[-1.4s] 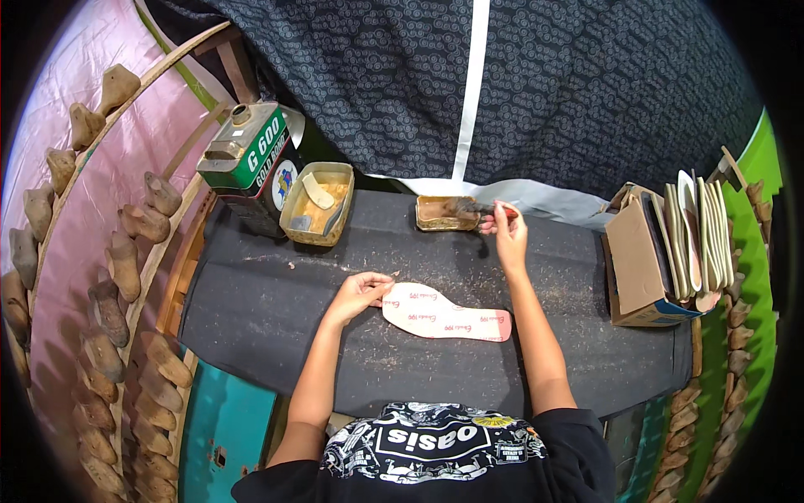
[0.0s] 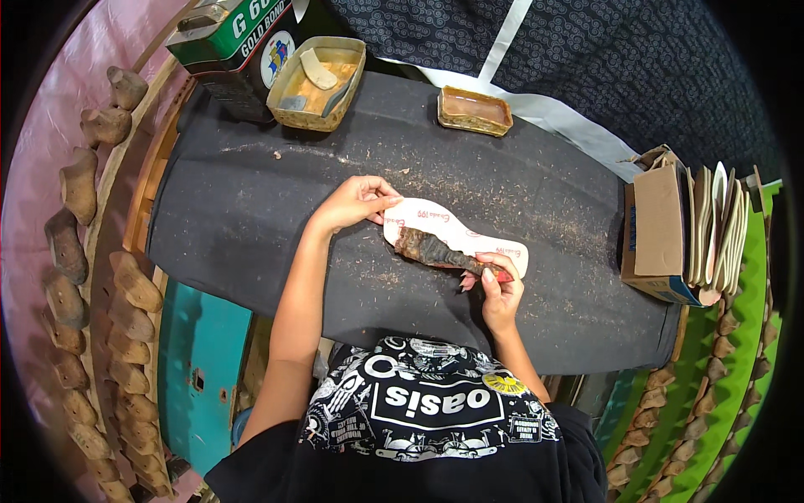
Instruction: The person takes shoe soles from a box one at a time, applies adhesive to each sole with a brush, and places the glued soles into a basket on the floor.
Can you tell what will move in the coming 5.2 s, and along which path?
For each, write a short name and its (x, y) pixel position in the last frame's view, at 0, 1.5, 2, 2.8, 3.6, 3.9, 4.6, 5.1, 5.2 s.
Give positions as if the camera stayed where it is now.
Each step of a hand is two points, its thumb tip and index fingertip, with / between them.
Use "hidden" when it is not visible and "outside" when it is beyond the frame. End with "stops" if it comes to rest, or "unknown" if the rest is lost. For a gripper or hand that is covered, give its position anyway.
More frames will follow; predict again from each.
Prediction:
pale pink insole with red print: (452, 235) (453, 241) (450, 231) (434, 232) (437, 237) (440, 249) (445, 244) stops
glue brush with red handle: (450, 257) (512, 269) (450, 245) (476, 242) (495, 240) (452, 217) (467, 208) (503, 232) (516, 235)
right hand: (484, 272)/(481, 258) (537, 270)/(536, 264) (479, 247)/(478, 239) (504, 236)/(501, 233) (517, 234)/(516, 231) (470, 209)/(470, 207) (490, 198)/(487, 199) (524, 221)/(521, 222) (537, 224)/(533, 227)

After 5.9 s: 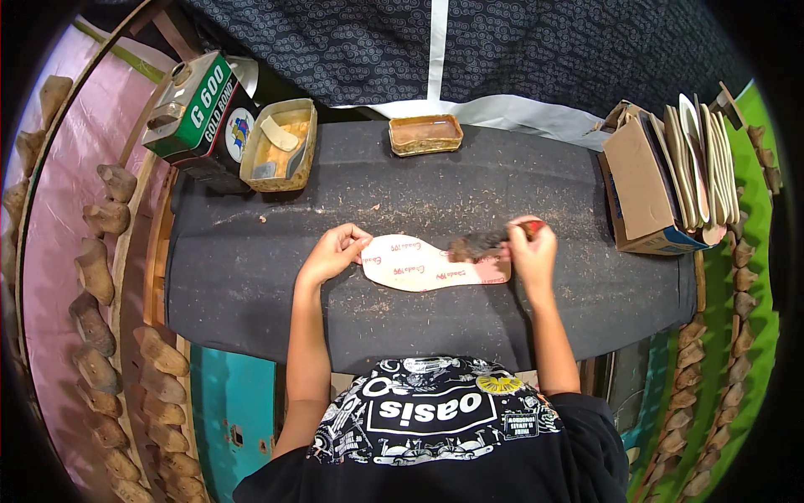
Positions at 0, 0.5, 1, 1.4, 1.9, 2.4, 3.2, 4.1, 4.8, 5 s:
pale pink insole with red print: (433, 265) (423, 254) (409, 241) (411, 239) (406, 240) hidden hidden (406, 242) stops
glue brush with red handle: (492, 240) (490, 150) (452, 120) (468, 114) (472, 238) (486, 258) (519, 260) (506, 249) (507, 242) (464, 238)
left hand: (369, 241)/(369, 242) (357, 225)/(359, 224) (341, 216)/(336, 208) stops
right hand: (512, 225)/(510, 225) (514, 137)/(511, 142) (465, 105)/(466, 112) (489, 101)/(487, 107) (506, 226)/(498, 227) (510, 251)/(507, 249) (544, 251)/(540, 249) (533, 241)/(530, 239) (529, 232)/(529, 232) (491, 230)/(489, 226)

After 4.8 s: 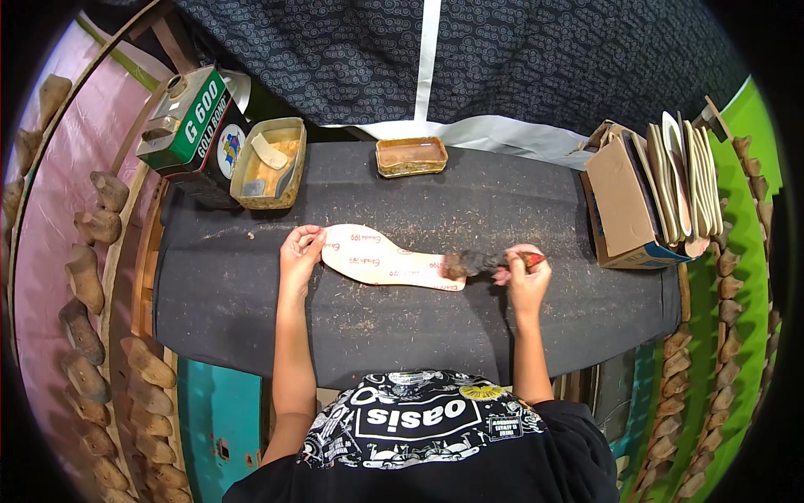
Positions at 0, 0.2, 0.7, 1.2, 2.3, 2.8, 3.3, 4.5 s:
glue brush with red handle: (489, 262) (447, 258) (482, 254) (497, 258) (486, 281) (488, 282) (491, 309) (439, 150)
right hand: (511, 252)/(511, 252) (473, 250)/(471, 246) (504, 242)/(502, 243) (520, 249)/(519, 249) (494, 285)/(504, 286) (496, 287)/(505, 287) (502, 315)/(511, 315) (453, 143)/(454, 144)

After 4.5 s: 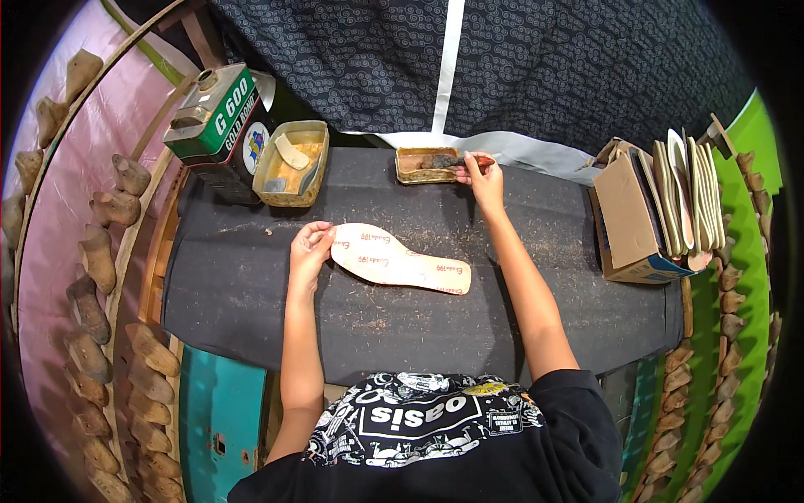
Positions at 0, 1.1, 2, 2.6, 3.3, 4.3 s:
pale pink insole with red print: (398, 263) (368, 353) outside (319, 493) (320, 485) (320, 485)
left hand: (333, 231)/(330, 225) (285, 337)/(276, 342) outside outside (326, 501)/(325, 495) (400, 420)/(397, 409)
right hand: (468, 154)/(469, 156) (331, 291)/(328, 293) outside (299, 487)/(301, 485) (302, 456)/(304, 447) (439, 414)/(438, 411)

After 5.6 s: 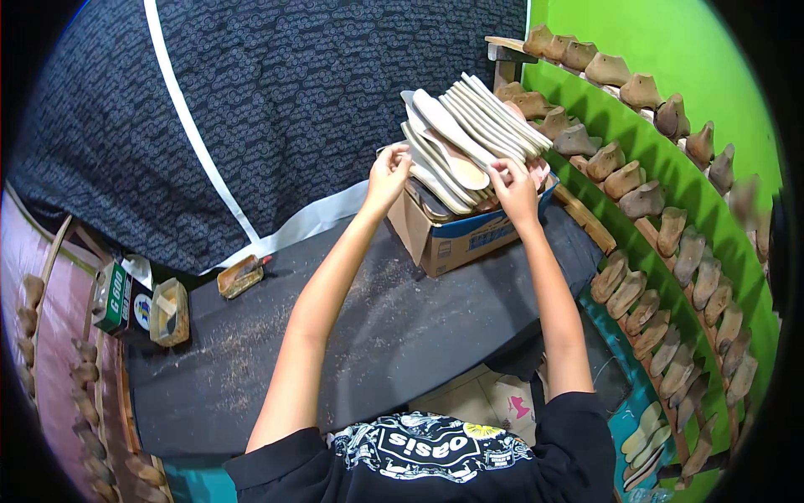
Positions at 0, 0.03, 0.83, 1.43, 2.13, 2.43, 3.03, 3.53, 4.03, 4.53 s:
brown shoe sole with cream edge: (452, 136) (454, 136) (458, 114) (461, 130) (324, 343) (281, 349) (266, 344) stops
left hand: (409, 160)/(408, 149) (412, 156)/(411, 145) (432, 139)/(425, 128) (406, 149)/(408, 138) (262, 340)/(273, 332) (231, 352)/(242, 346) (224, 339)/(235, 338) (226, 341)/(237, 337) (219, 333)/(227, 335) (220, 335)/(227, 337)
right hand: (493, 172)/(497, 169) (490, 170)/(495, 166) (485, 143)/(490, 138) (499, 156)/(501, 151) (340, 325)/(341, 326) (289, 334)/(293, 334) (283, 283)/(284, 284) (273, 251)/(278, 252) (274, 245)/(275, 244) (280, 247)/(279, 245)

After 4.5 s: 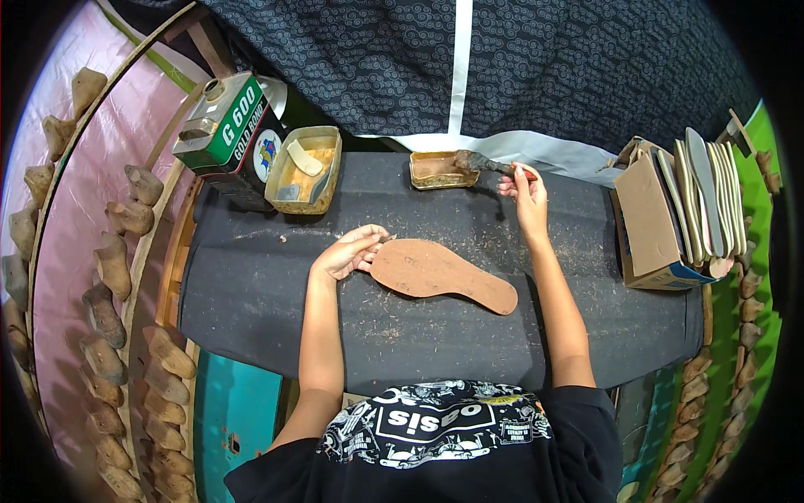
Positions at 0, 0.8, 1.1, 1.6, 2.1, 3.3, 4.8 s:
glue brush with red handle: (491, 165) (457, 273) (436, 282) (457, 291) (435, 281) (502, 276) (530, 257)
right hand: (520, 169)/(512, 163) (518, 284)/(506, 270) (493, 295)/(484, 279) (513, 295)/(504, 283) (489, 286)/(480, 273) (551, 267)/(540, 262) (570, 248)/(558, 245)

